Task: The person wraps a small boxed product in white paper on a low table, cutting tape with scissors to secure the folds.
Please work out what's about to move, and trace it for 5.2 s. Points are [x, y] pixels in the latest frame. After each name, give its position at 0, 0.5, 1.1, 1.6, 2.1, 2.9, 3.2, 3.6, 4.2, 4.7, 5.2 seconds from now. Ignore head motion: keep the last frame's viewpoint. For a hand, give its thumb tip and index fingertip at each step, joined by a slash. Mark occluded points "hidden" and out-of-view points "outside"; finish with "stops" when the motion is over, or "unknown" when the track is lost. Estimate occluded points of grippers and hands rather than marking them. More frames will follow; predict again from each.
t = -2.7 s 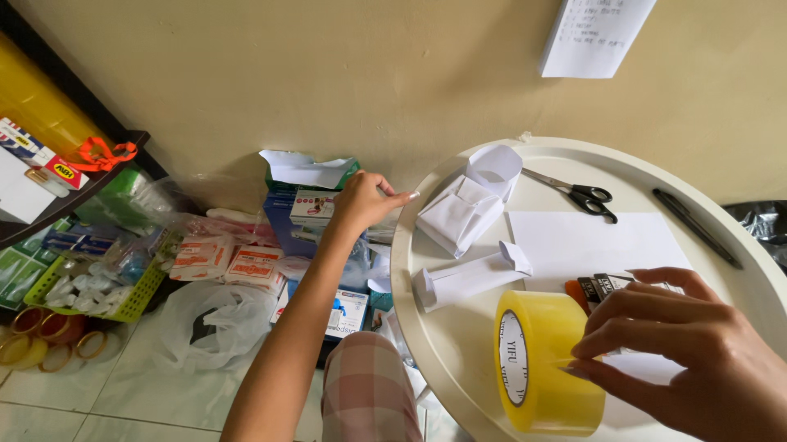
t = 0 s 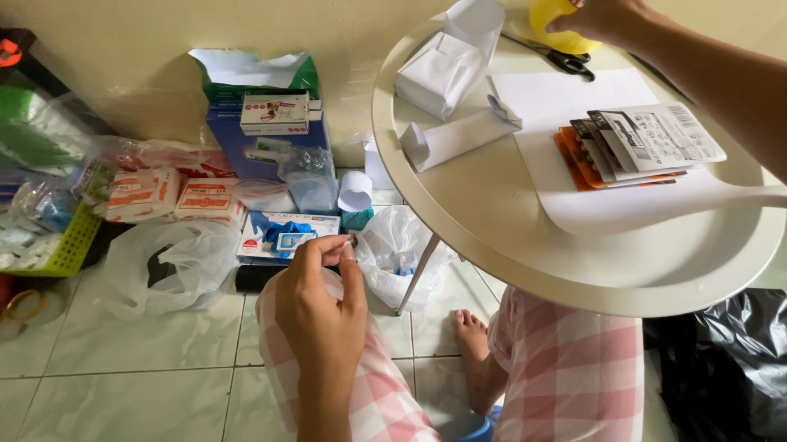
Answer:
stack of carded product packs: [639, 146] [639, 146] [639, 146] [639, 146] [658, 150] [632, 145] [635, 144] [630, 143] [636, 144] [637, 148] [643, 144]
left hand: [343, 254]/[345, 246] [350, 255]/[350, 250] [359, 256]/[361, 253] [484, 212]/[491, 190] [689, 214]/[651, 163] [614, 79]/[539, 105] [599, 71]/[554, 88] [610, 114]/[577, 93] [611, 201]/[604, 102] [603, 205]/[593, 123] [658, 181]/[574, 76]

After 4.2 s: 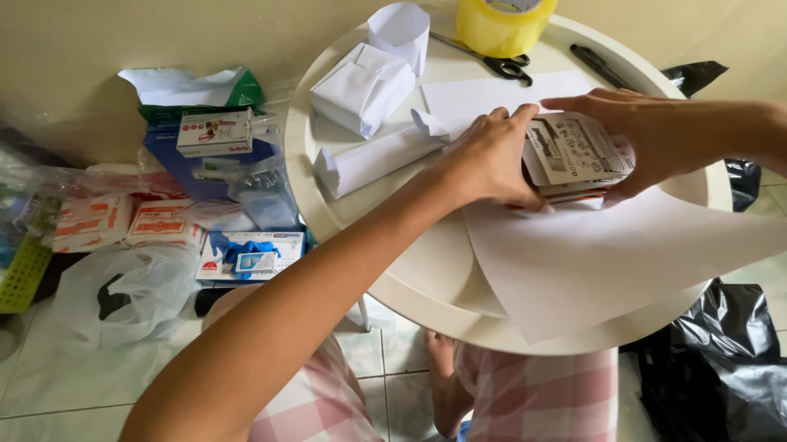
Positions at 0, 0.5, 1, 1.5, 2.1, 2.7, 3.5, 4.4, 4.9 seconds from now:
white paper sheet: [572, 227] [572, 227] [572, 227] [572, 227] [572, 227] [572, 227] [551, 157] [560, 143] [548, 151]
left hand: [548, 220]/[537, 112] [543, 222]/[530, 134] [583, 203]/[500, 87] [532, 125]/[466, 139] [547, 132]/[481, 141] [570, 195]/[536, 110] [466, 60]/[482, 99] [591, 191]/[549, 123] [583, 210]/[561, 149]
right hand: [608, 211]/[547, 102] [606, 209]/[555, 126] [618, 188]/[591, 65] [649, 108]/[616, 114] [629, 133]/[593, 131] [670, 274]/[653, 253] [561, 109]/[554, 108] [529, 85]/[528, 56] [550, 107]/[555, 81]

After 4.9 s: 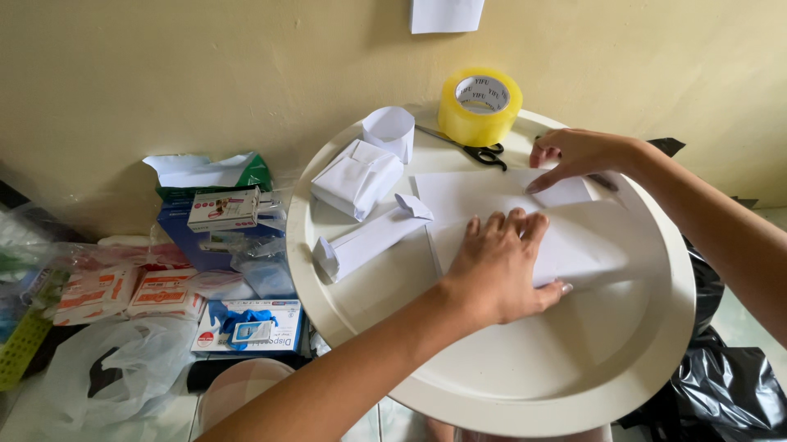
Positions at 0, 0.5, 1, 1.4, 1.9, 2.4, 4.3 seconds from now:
white paper sheet: [529, 227] [552, 251] [565, 271] [551, 270] [555, 268] [557, 267] hidden
left hand: [560, 285]/[537, 229] [598, 302]/[549, 252] [606, 304]/[574, 241] [574, 302]/[571, 258] [573, 284]/[611, 239] [554, 288]/[568, 260] unknown
right hand: [527, 188]/[530, 164] [566, 193]/[560, 182] [607, 235]/[592, 219] [607, 274]/[588, 249] [609, 277]/[592, 266] [611, 303]/[584, 264] [291, 71]/[285, 69]

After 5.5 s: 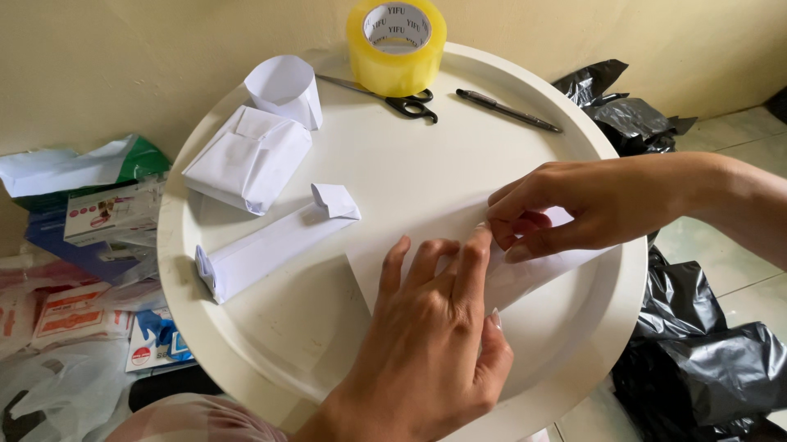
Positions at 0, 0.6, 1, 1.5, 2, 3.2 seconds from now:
white paper sheet: [480, 255] [459, 255] [461, 253] [472, 253] stops
left hand: [489, 329]/[488, 232] [486, 325]/[485, 235] [485, 327]/[483, 235] [477, 334]/[493, 267] [476, 342]/[502, 270] [467, 349]/[495, 279]
right hand: [503, 260]/[538, 262] [497, 270]/[531, 263] [489, 279]/[525, 263] [497, 284]/[548, 244] [525, 266]/[542, 260] [516, 250]/[537, 257]

